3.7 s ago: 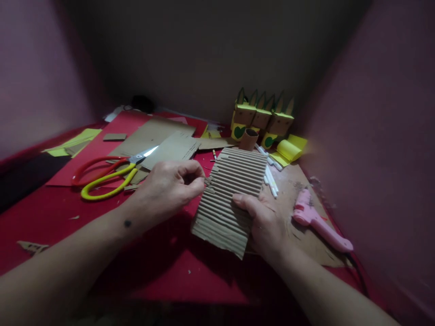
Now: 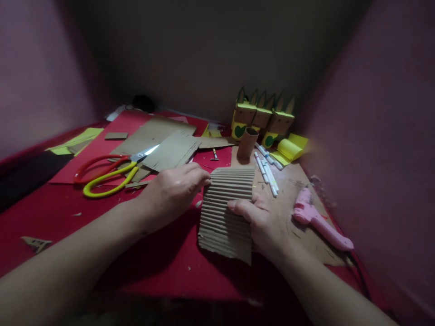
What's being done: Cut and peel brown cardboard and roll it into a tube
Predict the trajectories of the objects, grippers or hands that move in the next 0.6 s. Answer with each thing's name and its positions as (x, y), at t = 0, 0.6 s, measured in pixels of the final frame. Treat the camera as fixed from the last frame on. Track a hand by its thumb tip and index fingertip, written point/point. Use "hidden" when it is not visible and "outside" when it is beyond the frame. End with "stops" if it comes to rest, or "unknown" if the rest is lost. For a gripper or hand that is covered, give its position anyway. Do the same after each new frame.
left hand: (204, 182)/(209, 184) (190, 161)/(187, 169)

